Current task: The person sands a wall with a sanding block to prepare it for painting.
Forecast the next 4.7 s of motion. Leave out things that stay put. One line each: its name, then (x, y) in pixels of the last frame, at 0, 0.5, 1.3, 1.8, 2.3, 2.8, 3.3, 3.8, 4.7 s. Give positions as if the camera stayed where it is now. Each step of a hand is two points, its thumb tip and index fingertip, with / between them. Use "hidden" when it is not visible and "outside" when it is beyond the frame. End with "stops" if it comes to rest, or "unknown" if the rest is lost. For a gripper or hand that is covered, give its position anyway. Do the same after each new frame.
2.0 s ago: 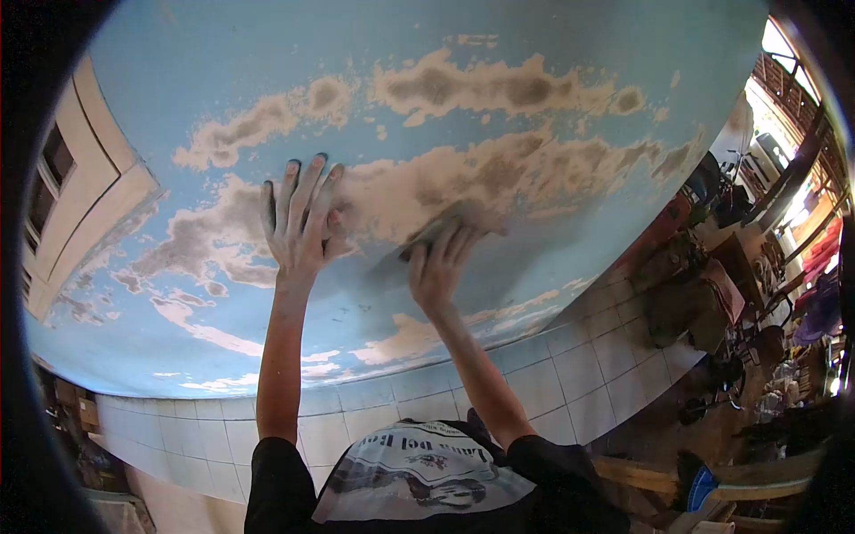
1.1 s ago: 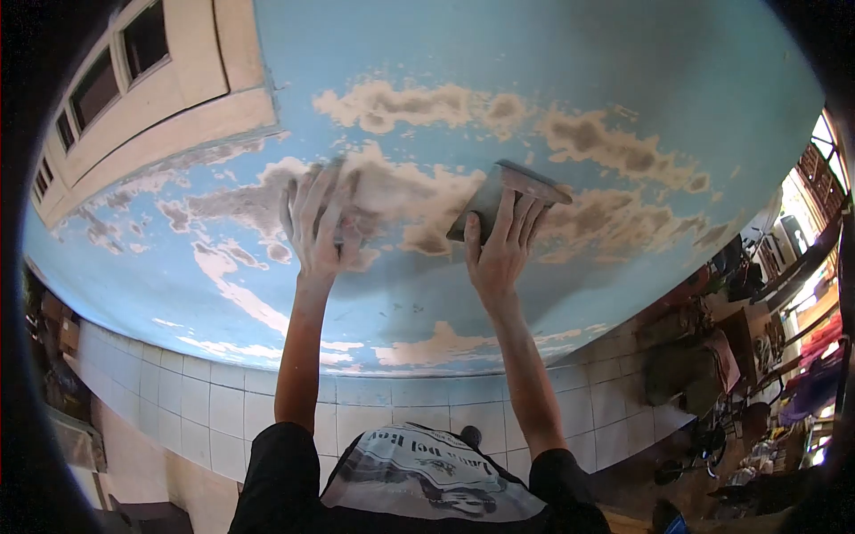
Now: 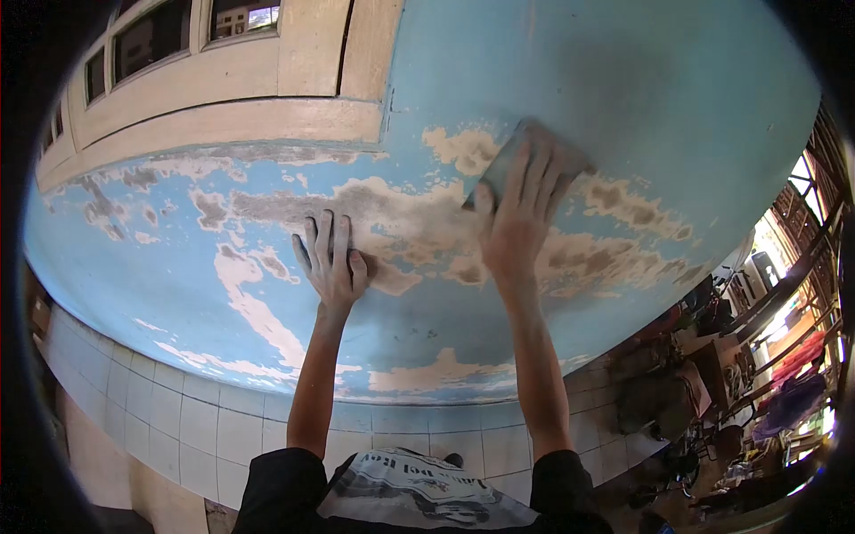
folded grey sandpaper sheet: (528, 171) (486, 135) (440, 185) (426, 206) (443, 175) (506, 172) (554, 171) (502, 219) (592, 225)
small dark blue sanding pad: (350, 264) (354, 265) (369, 226) (346, 212) (351, 211) (350, 212) (374, 211) hidden hidden
left hand: (350, 250)/(343, 215) (357, 250)/(341, 214) (373, 205)/(371, 160) (357, 194)/(371, 153) (359, 195)/(373, 157) (362, 195)/(375, 157) (385, 192)/(408, 155) (390, 196)/(416, 158) (428, 186)/(463, 152)
right hand: (484, 188)/(523, 149) (436, 143)/(467, 97) (405, 208)/(421, 167) (392, 209)/(408, 172) (401, 187)/(425, 147) (461, 174)/(494, 142) (529, 180)/(574, 167) (475, 223)/(518, 199) (557, 221)/(598, 217)

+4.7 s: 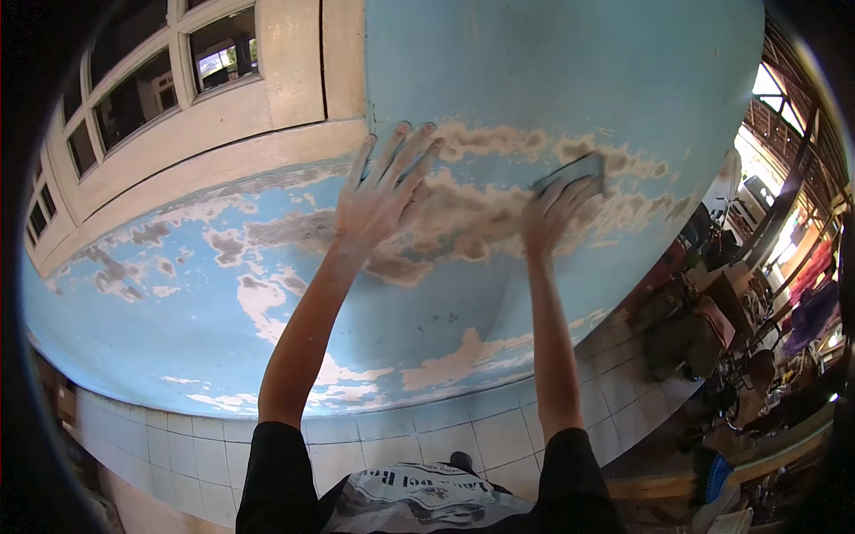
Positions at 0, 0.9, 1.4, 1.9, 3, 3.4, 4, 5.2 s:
folded grey sandpaper sheet: (572, 182) (595, 186) (593, 174) (550, 185) (513, 68) (524, 73) (402, 188) (337, 217)
left hand: (419, 179)/(442, 143) (415, 180)/(439, 144) (413, 178)/(438, 141) (416, 179)/(435, 143) (267, 194)/(263, 155) (265, 197)/(264, 159) (268, 199)/(268, 161) (292, 212)/(288, 190)
right hand: (540, 186)/(576, 173) (576, 178)/(608, 176) (589, 166)/(617, 161) (525, 193)/(546, 163) (443, 108)/(498, 44) (480, 102)/(508, 53) (397, 202)/(403, 173) (329, 215)/(326, 194)

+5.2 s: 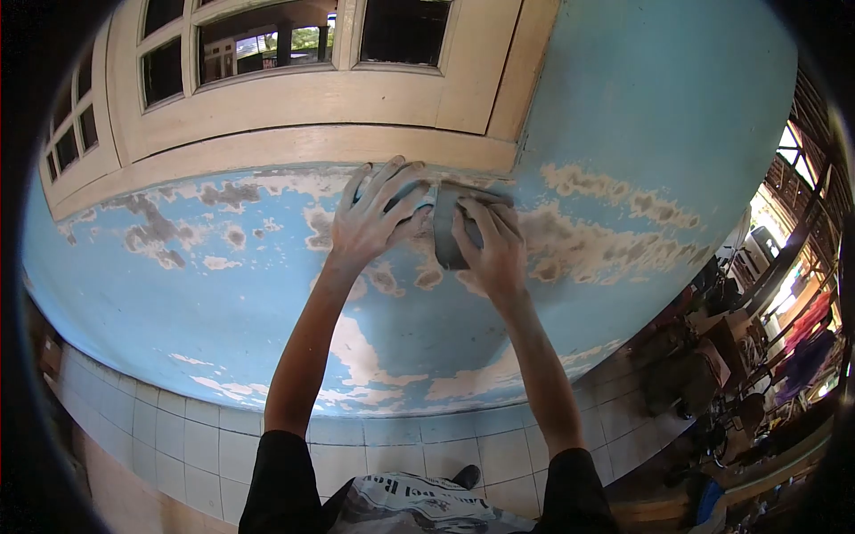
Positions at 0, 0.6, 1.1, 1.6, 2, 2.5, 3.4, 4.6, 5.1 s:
folded grey sandpaper sheet: (470, 224) (475, 196) (466, 235) (466, 241) (505, 230) (445, 253) (408, 269) (407, 267) (353, 263)
small dark blue sanding pad: (405, 200) (375, 210) (370, 206) (370, 206) (364, 216) (272, 251) (267, 263) (260, 250) (259, 253)
left hand: (419, 210)/(425, 187) (378, 195)/(389, 169) (376, 188)/(384, 151) (374, 190)/(384, 153) (366, 202)/(371, 166) (270, 244)/(254, 211) (274, 253)/(268, 224) (269, 242)/(274, 214) (271, 243)/(274, 214)
right hand: (461, 220)/(465, 201) (450, 198)/(469, 170) (428, 238)/(444, 212) (453, 240)/(475, 215) (469, 233)/(488, 205) (413, 259)/(423, 235) (372, 262)/(404, 240) (369, 255)/(408, 245) (326, 267)/(366, 246)

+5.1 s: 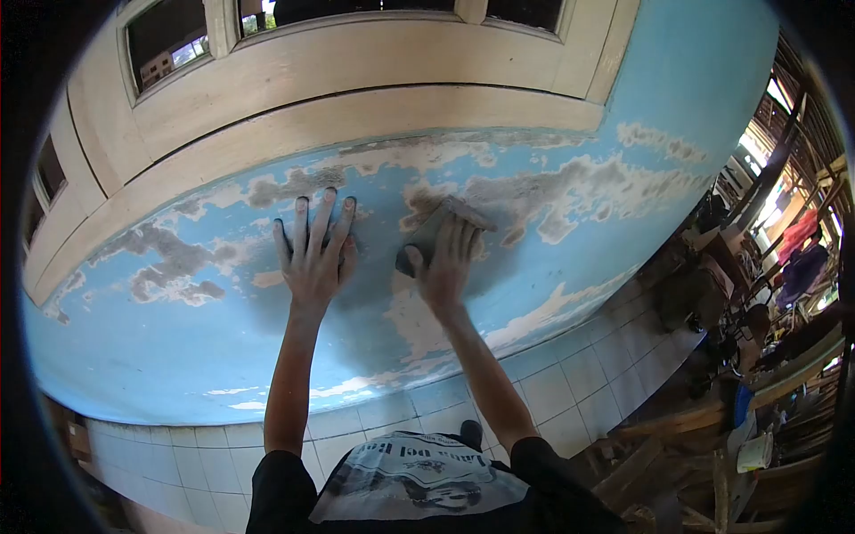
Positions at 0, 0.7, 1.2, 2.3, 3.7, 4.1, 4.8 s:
folded grey sandpaper sheet: (445, 236) (473, 242) (508, 229) (436, 237) (484, 223) (467, 235) (485, 244)
small dark blue sanding pad: (334, 251) (338, 254) (337, 254) (299, 262) (285, 255) stops
left hand: (343, 236)/(348, 201) (344, 236)/(348, 201) (343, 237)/(347, 203) (310, 247)/(315, 211) (292, 238)/(290, 203) stops
right hand: (412, 247)/(458, 215) (447, 243)/(494, 225) (491, 217)/(528, 218) (409, 242)/(447, 214) (450, 227)/(500, 211) (447, 237)/(495, 221) (456, 240)/(504, 226)

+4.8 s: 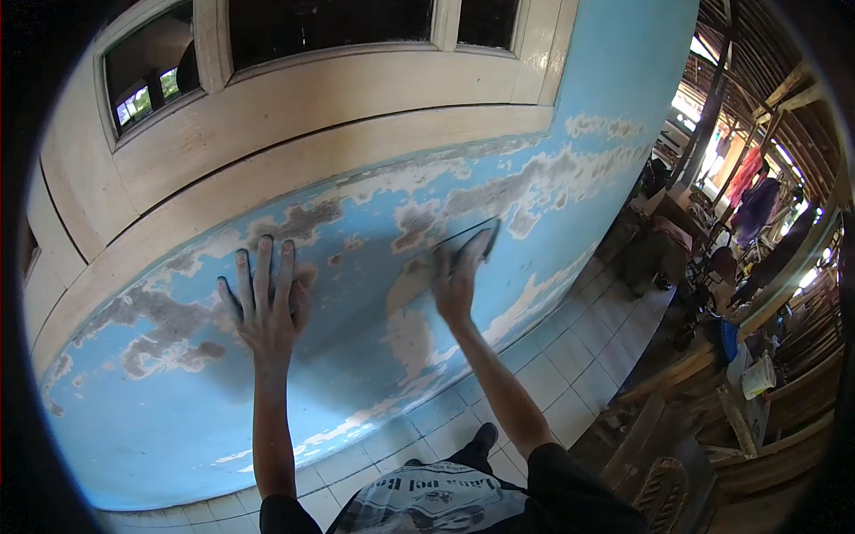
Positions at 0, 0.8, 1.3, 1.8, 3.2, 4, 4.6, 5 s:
folded grey sandpaper sheet: (466, 251) (494, 238) (494, 240) (523, 232) (402, 273) (371, 234) (367, 229) (349, 228)
small dark blue sanding pad: (289, 302) (290, 299) (289, 298) (317, 292) (254, 321) (216, 344) stops
left hand: (290, 280)/(288, 244) (292, 279)/(286, 245) (293, 280)/(279, 246) (318, 279)/(301, 240) (252, 323)/(236, 290) (223, 328)/(191, 306) stops
right hand: (440, 253)/(480, 230) (481, 224)/(517, 220) (477, 240)/(507, 228) (515, 222)/(537, 221) (375, 288)/(405, 248) (334, 255)/(374, 216) (335, 242)/(379, 204) (317, 253)/(361, 213)

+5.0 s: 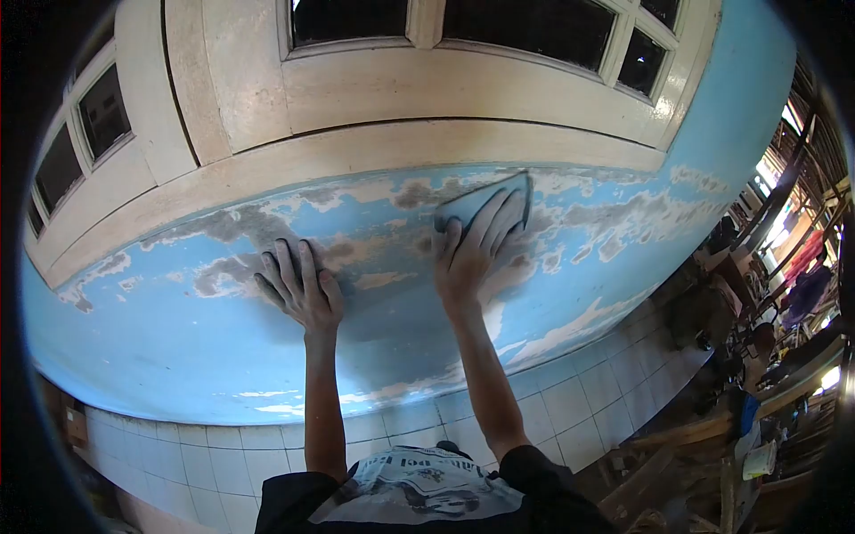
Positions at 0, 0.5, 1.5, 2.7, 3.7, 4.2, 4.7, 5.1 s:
folded grey sandpaper sheet: (484, 211) (433, 280) (439, 264) (488, 259) (475, 251) (488, 265) (468, 209) (476, 238)
left hand: (320, 273)/(298, 241) (442, 316)/(428, 280) (481, 257)/(435, 226) (501, 256)/(466, 241) (489, 237)/(445, 228) (509, 259)/(475, 240) (500, 200)/(448, 177) (503, 240)/(492, 205)
right hand: (448, 225)/(496, 200) (420, 299)/(439, 266) (445, 208)/(413, 197) (511, 207)/(490, 180) (531, 199)/(519, 161) (538, 191)/(527, 159) stops

